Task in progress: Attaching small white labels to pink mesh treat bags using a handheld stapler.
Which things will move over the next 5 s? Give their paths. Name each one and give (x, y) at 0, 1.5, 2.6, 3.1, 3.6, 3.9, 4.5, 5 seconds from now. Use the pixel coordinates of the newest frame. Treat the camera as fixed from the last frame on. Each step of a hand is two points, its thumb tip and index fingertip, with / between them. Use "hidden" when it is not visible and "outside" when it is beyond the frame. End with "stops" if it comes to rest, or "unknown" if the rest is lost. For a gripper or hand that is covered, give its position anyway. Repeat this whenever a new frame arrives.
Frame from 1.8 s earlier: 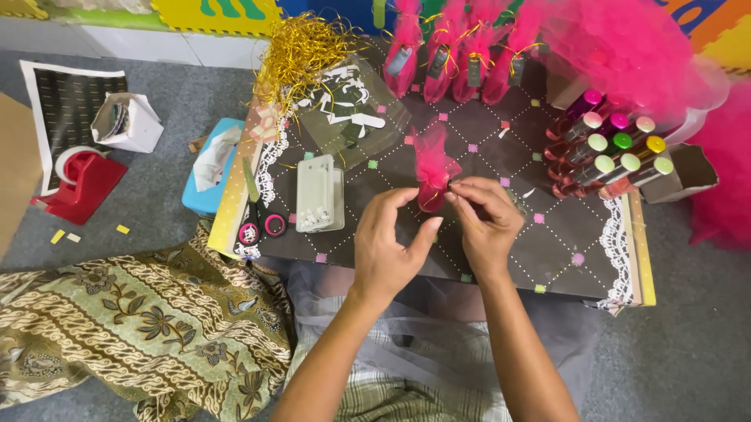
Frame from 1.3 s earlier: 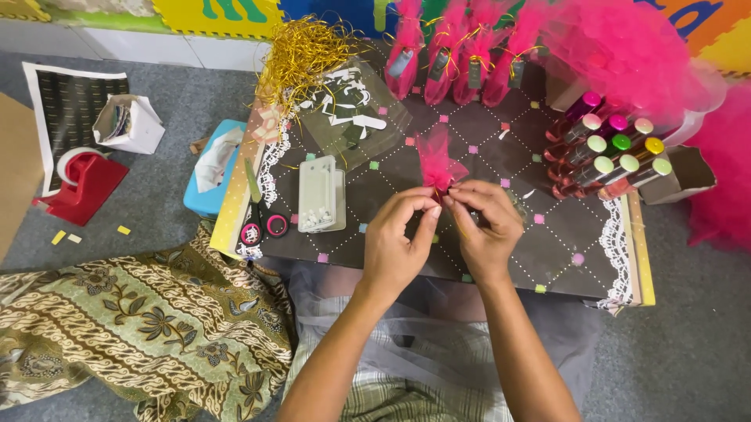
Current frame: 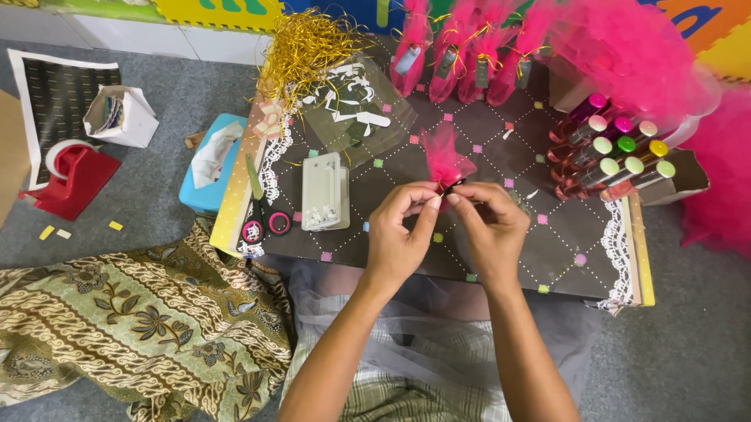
right hand: (448, 196)/(456, 191) (457, 193)/(459, 193) (461, 195)/(467, 186) (463, 193)/(468, 185) (452, 199)/(453, 194) (453, 198)/(451, 194) (459, 197)/(459, 192) (460, 198)/(463, 191)

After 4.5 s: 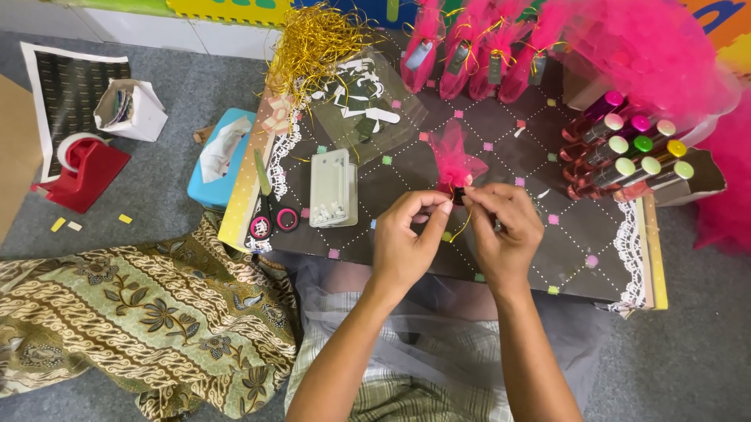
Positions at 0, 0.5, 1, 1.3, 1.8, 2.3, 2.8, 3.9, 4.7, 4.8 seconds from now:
left hand: (449, 206)/(448, 203) (449, 203)/(447, 201) (453, 209)/(454, 207) (454, 210)/(455, 206) (449, 206)/(451, 202) (450, 206)/(452, 203) (433, 202)/(438, 186) (450, 196)/(459, 188) stops
right hand: (468, 194)/(468, 189) (469, 195)/(473, 188) (463, 193)/(465, 188) (463, 195)/(462, 190) (460, 195)/(455, 191) (462, 195)/(459, 191) (456, 193)/(453, 186) (464, 192)/(464, 190) (467, 193)/(459, 186) (465, 192)/(456, 185)

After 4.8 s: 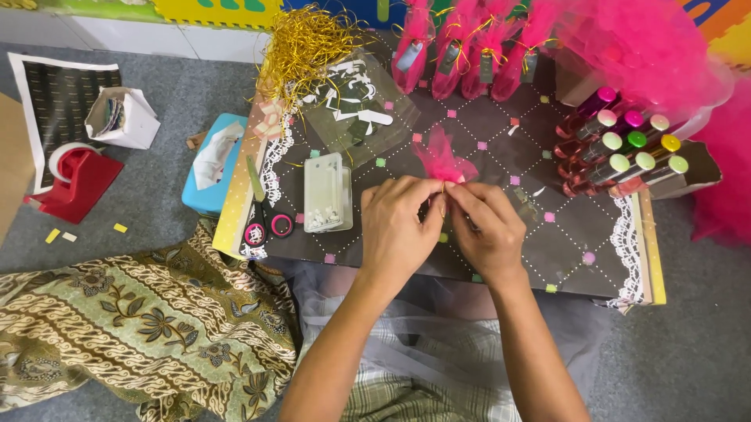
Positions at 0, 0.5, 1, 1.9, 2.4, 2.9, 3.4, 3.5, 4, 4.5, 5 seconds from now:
left hand: (443, 198)/(445, 189) (440, 197)/(444, 191) (442, 193)/(443, 189) (442, 198)/(443, 193) (443, 195)/(446, 189) (442, 195)/(443, 191) (442, 196)/(442, 193) (442, 196)/(441, 193) (446, 196)/(447, 192) (435, 193)/(436, 189) (423, 183)/(423, 178)
right hand: (456, 193)/(447, 186) (457, 188)/(455, 188) (459, 187)/(456, 184) (459, 189)/(456, 185) (458, 188)/(454, 185) (458, 188)/(459, 193) (448, 195)/(455, 187) (448, 196)/(457, 184) (452, 198)/(457, 194) (475, 204)/(480, 206) (482, 208)/(482, 214)

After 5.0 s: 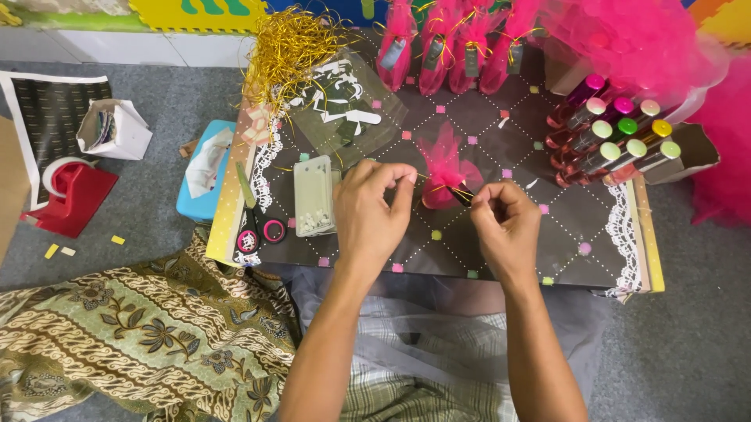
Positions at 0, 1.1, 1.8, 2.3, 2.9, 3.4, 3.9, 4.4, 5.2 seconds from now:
pink mesh bag with gold string and black tag: (444, 171) (430, 169) (433, 170) (431, 170) (433, 168) (433, 167) (434, 169) (429, 167) (429, 164)
left hand: (411, 180)/(411, 174) (402, 211)/(409, 204) (406, 260)/(408, 254) (433, 249)/(447, 247) (418, 196)/(413, 181) (417, 196)/(415, 185) (408, 181)/(411, 172) (429, 209)/(426, 203) (432, 202)/(436, 192)
right hand: (474, 202)/(474, 207) (488, 187)/(482, 190) (475, 201)/(482, 200) (483, 203)/(488, 203) (466, 202)/(469, 195) (458, 201)/(464, 191) (476, 187)/(481, 180) (451, 200)/(457, 196) (447, 205)/(442, 197)

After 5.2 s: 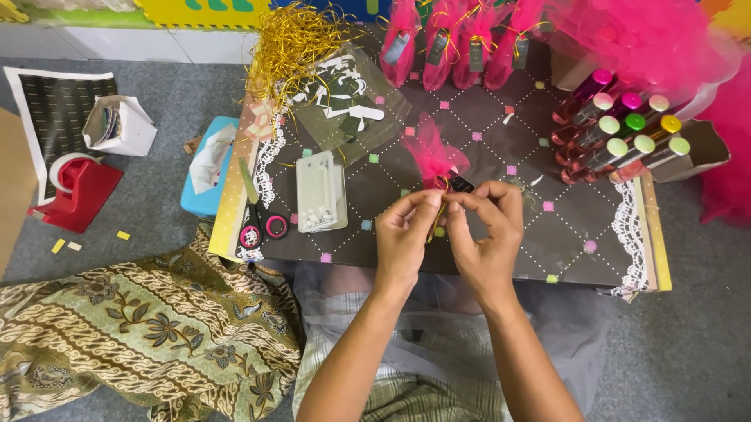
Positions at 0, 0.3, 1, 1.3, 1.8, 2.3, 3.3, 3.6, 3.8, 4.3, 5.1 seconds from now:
left hand: (438, 200)/(442, 192) (440, 199)/(441, 190) (441, 201)/(448, 194) (442, 198)/(448, 193) (429, 193)/(436, 186) (416, 196)/(410, 180) (434, 189)/(452, 180) (434, 197)/(450, 180) (430, 203)/(446, 185) (425, 204)/(425, 197) (412, 219)/(412, 202)
right hand: (454, 204)/(449, 196) (456, 203)/(450, 194) (454, 198)/(454, 190) (455, 198)/(456, 191) (465, 197)/(464, 194) (463, 194)/(465, 194) (466, 192)/(468, 197) (466, 192)/(472, 200) (471, 193)/(476, 201) (481, 192)/(491, 182) (476, 190)/(487, 186)

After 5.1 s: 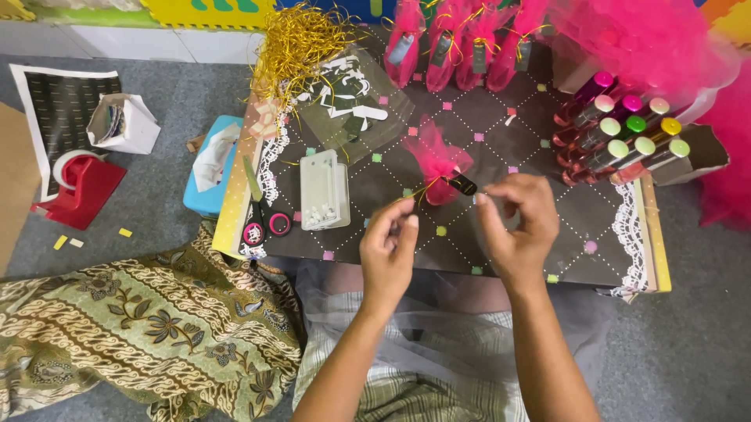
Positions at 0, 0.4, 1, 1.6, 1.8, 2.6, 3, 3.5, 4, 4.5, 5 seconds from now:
pink mesh bag with gold string and black tag: (439, 166) (434, 164) (439, 163) (437, 166) (435, 166) (434, 176) (433, 176) (430, 176) stops
left hand: (413, 219)/(413, 202) (430, 197)/(422, 185) (425, 208)/(426, 194) (433, 207)/(430, 197) (430, 208)/(434, 201) (426, 207)/(431, 195) (430, 212)/(433, 205) (430, 211)/(433, 202) (436, 219)/(439, 211) (429, 214)/(436, 207) (435, 222)/(436, 205)
right hand: (477, 190)/(488, 186) (441, 197)/(453, 196) (445, 182)/(434, 185) (448, 190)/(436, 193) (445, 190)/(434, 192) (449, 199)/(451, 197) (447, 196)/(443, 200) (439, 196)/(438, 200) (453, 197)/(448, 197) stops

